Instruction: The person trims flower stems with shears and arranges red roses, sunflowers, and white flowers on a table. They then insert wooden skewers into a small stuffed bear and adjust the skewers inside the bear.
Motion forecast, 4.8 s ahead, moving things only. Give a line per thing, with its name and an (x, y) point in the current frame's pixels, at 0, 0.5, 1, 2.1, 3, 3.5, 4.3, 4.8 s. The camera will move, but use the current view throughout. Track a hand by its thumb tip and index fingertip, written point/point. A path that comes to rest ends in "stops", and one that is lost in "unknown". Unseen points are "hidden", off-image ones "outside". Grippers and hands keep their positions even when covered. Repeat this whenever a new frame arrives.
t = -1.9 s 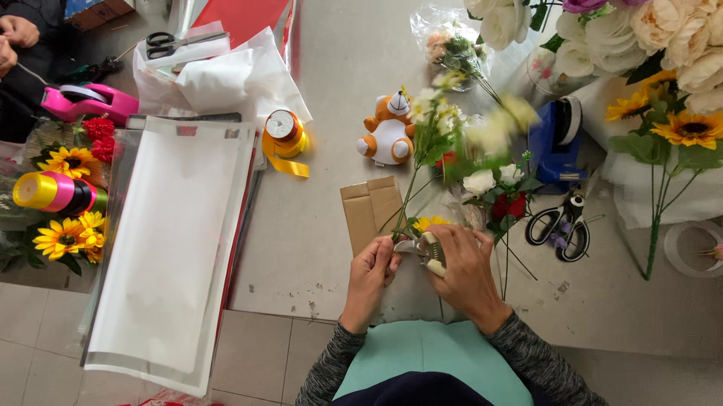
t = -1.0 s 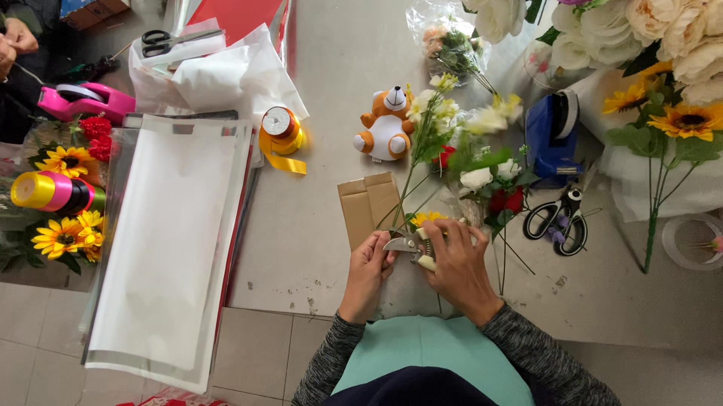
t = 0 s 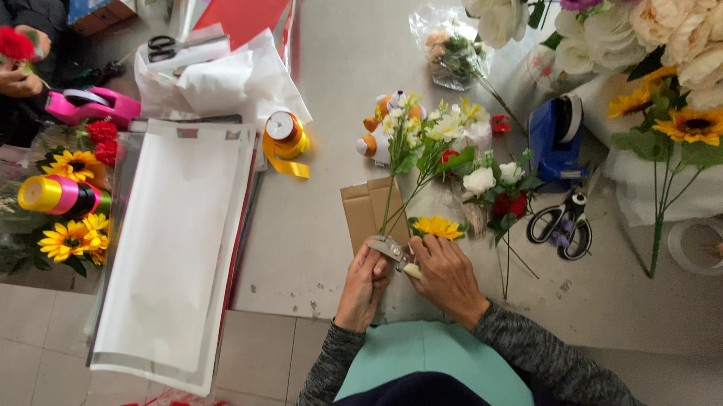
cream-handled pruning shears: (399, 257) (391, 261) (458, 267) (470, 261) stops
bunch of small white flowers: (404, 158) (388, 160) (311, 138) (579, 206) (600, 189) stops
single sprig of small white flowers: (443, 138) (441, 141) (445, 115) stops
left hand: (379, 243)/(382, 243) (368, 242)/(377, 249) (324, 233)/(342, 227) (482, 295)/(485, 279) (372, 230)/(375, 220) (382, 225)/(378, 219) (417, 255)/(416, 255) (377, 220)/(368, 208)
right hand: (406, 258)/(414, 247) (397, 263)/(403, 256) (439, 275)/(446, 268) (511, 255)/(496, 244) (605, 224)/(623, 213) (516, 234)/(518, 230) (436, 264)/(443, 260) (438, 257)/(445, 257)

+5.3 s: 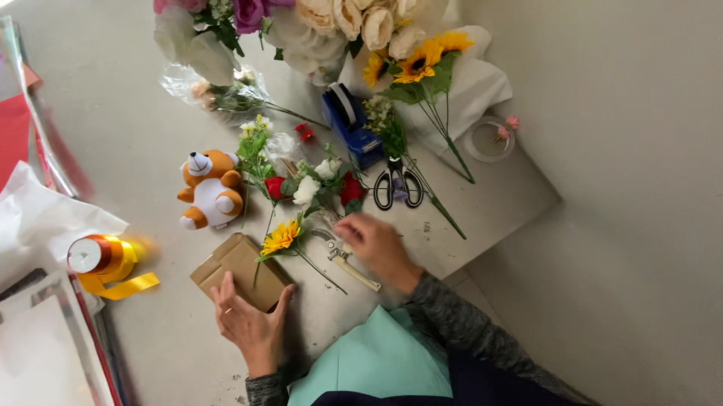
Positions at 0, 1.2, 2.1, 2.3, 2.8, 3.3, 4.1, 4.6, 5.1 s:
white rose sprig: (315, 183) (326, 112) (290, 143) stops
red rose stem: (350, 189) (352, 184) (361, 175) stops
brown cardboard piece: (242, 276) (226, 281) stops
clear plastic bag of skewers: (305, 203) (305, 203) (312, 195) (309, 203) (316, 204) (323, 211) (300, 222) (300, 222) (308, 199)
wooden skewer: hidden hidden hidden hidden hidden hidden (262, 219) (241, 233) (282, 267)
wooden skewer: hidden hidden hidden hidden hidden hidden (264, 190) (306, 154) hidden
left hand: (293, 289)/(228, 274) (329, 208)/(300, 187) (341, 219)/(306, 195) (327, 211)/(311, 203) (289, 196)/(287, 175) (328, 217)/(305, 190) (284, 233)/(296, 222) (262, 253)/(278, 240) (295, 302)/(309, 296)
right hand: (339, 232)/(339, 232) (365, 176)/(367, 169) (317, 190)/(326, 185) (322, 194)/(326, 192) (313, 199)/(313, 194) (296, 193)/(298, 190) (245, 170)/(244, 160) (301, 159)/(292, 156) (304, 203)/(316, 200)

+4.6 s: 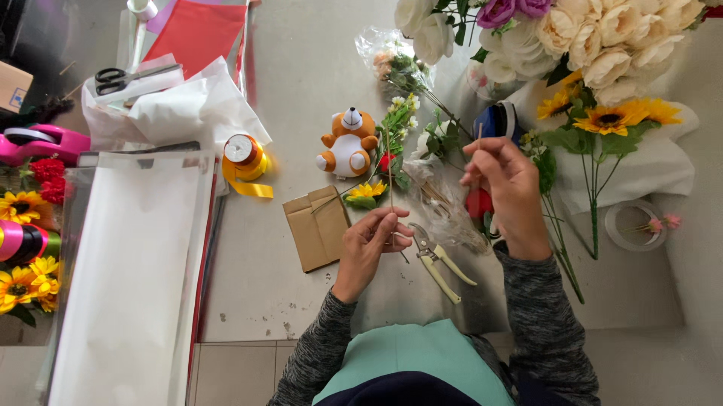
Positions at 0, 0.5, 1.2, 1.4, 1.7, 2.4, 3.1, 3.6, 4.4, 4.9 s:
clear plastic bag of skewers: (442, 206) (430, 192) (433, 193) (435, 201) (436, 194) (432, 191) (433, 194) (431, 193) (435, 198) (423, 196)
wooden skewer: (391, 192) (391, 239) (396, 240) hidden hidden hidden (386, 256) stops
wooden skewer: hidden hidden hidden hidden hidden hidden hidden hidden (397, 175) (332, 225)
left hand: (392, 217)/(407, 213) (385, 273)/(395, 274) (396, 250)/(398, 240) (419, 214)/(431, 194) (413, 213)/(417, 200) (413, 199)/(410, 177) (414, 176)/(404, 175) (415, 185)/(406, 183) (401, 168)/(399, 173) (299, 213)/(295, 208)
right hand: (473, 155)/(464, 149) (424, 194)/(435, 196) (438, 203)/(444, 196) (432, 210)/(444, 195) (441, 203)/(449, 200) (434, 197)/(446, 202) (439, 204)/(447, 206) (440, 204)/(447, 207) (435, 215)/(443, 212) (436, 225)/(438, 233)

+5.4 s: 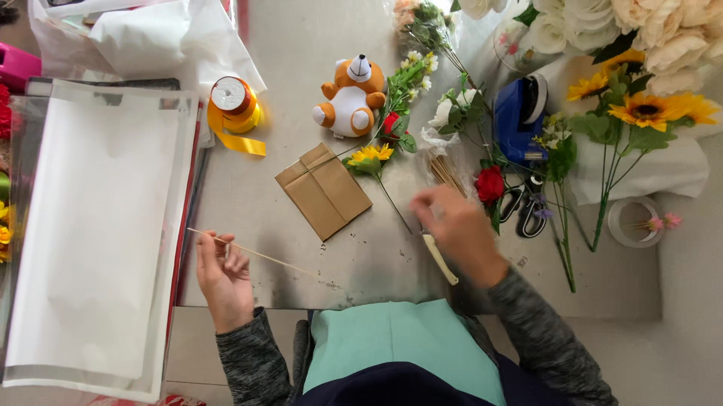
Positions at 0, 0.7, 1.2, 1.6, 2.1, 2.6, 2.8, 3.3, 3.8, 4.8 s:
orange and white stuffed bear: (351, 98) (351, 98) (351, 98) (351, 98) (357, 97) (333, 71) (357, 123) (392, 234) (401, 250) (408, 259)
clear plastic bag of skewers: (447, 175) (447, 175) (445, 182) (464, 192) stops
wooden skewer: (427, 188) (488, 102) hidden hidden hidden hidden hidden hidden hidden hidden
wooden skewer: (254, 253) (328, 230) (343, 216) (389, 230) (420, 221) (577, 222) (606, 228) (615, 268) (627, 300) (622, 277)
left hand: (205, 236)/(214, 237) (285, 195)/(292, 195) (319, 192)/(319, 189) (382, 205)/(375, 203) (364, 135)/(350, 97) (326, 82)/(317, 80) (320, 132)/(333, 141) (353, 226)/(357, 225) (364, 248)/(362, 237) (377, 245)/(375, 244)
right hand: (413, 208)/(418, 207) (478, 113)/(484, 117) (448, 175)/(458, 173) (379, 224)/(382, 218) (412, 207)/(422, 205) (595, 212)/(557, 211) (646, 222)/(597, 229) (575, 258)/(608, 257) (575, 283)/(614, 285) (554, 281)/(577, 271)

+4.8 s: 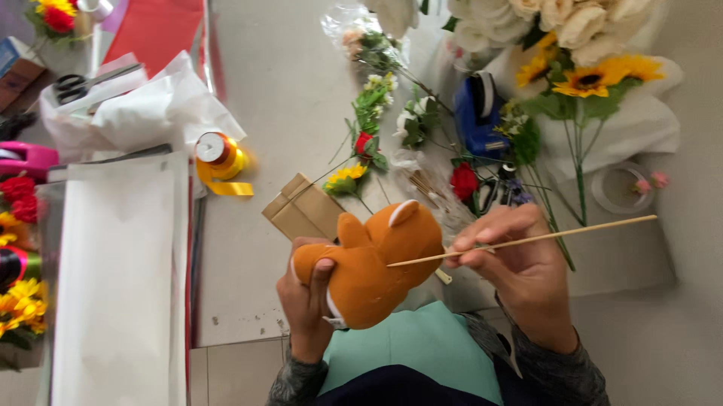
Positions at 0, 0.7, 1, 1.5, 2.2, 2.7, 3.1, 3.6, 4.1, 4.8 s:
orange and white stuffed bear: (371, 264) (375, 273) (375, 265) (358, 257) (348, 267) (328, 234) (327, 207) (307, 210) (312, 213) (326, 218)
wooden skewer: (523, 240) (546, 258) (523, 244) (468, 222) (458, 235) (410, 239) (396, 250) (395, 247) (391, 249) (390, 250)
left hand: (323, 254)/(333, 255) (338, 283)/(338, 275) (334, 250)/(347, 252) (314, 237)/(330, 252) (313, 249)/(325, 255) (245, 266)/(316, 217) (355, 234)/(313, 209) (336, 231)/(288, 223) (346, 235)/(294, 228) (365, 239)/(313, 237)
right hand: (467, 256)/(486, 243) (454, 268)/(477, 267) (449, 260)/(465, 250) (627, 178)/(665, 151) (423, 248)/(411, 244) (410, 249)/(409, 243) (396, 256)/(392, 250) (402, 256)/(398, 248) (394, 257)/(389, 247) (387, 256)/(389, 254)

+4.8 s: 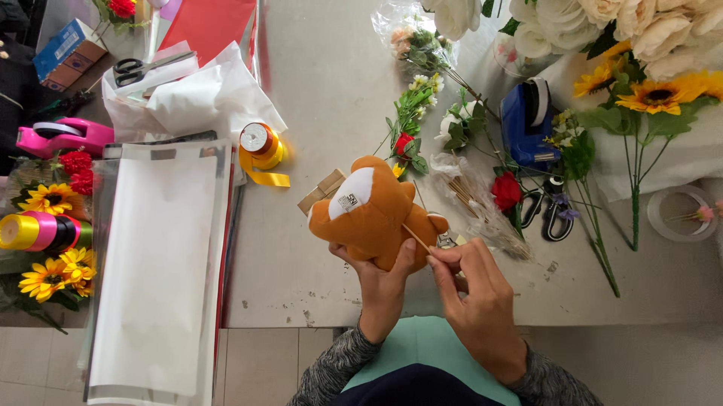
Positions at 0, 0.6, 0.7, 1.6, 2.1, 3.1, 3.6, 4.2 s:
orange and white stuffed bear: (373, 217) (362, 209) (359, 210) (363, 215) (367, 215) (379, 218) (359, 218) (337, 212)
wooden skewer: (436, 256) (434, 258) (436, 257) (440, 258) (441, 260) (441, 258) (439, 264) (440, 273)
left hand: (408, 241)/(354, 234) (393, 240)/(375, 215) (391, 236)/(374, 213) (395, 241)/(382, 218) (398, 243)/(383, 218) (419, 248)/(417, 228) (394, 242)/(381, 222) (332, 217)/(304, 216)
right hand: (432, 261)/(434, 259) (436, 268)/(436, 264) (439, 269)/(439, 263) (440, 270)/(441, 264) (443, 273)/(443, 263) (439, 263)/(440, 261) (441, 275)/(439, 269) (441, 281)/(434, 271)

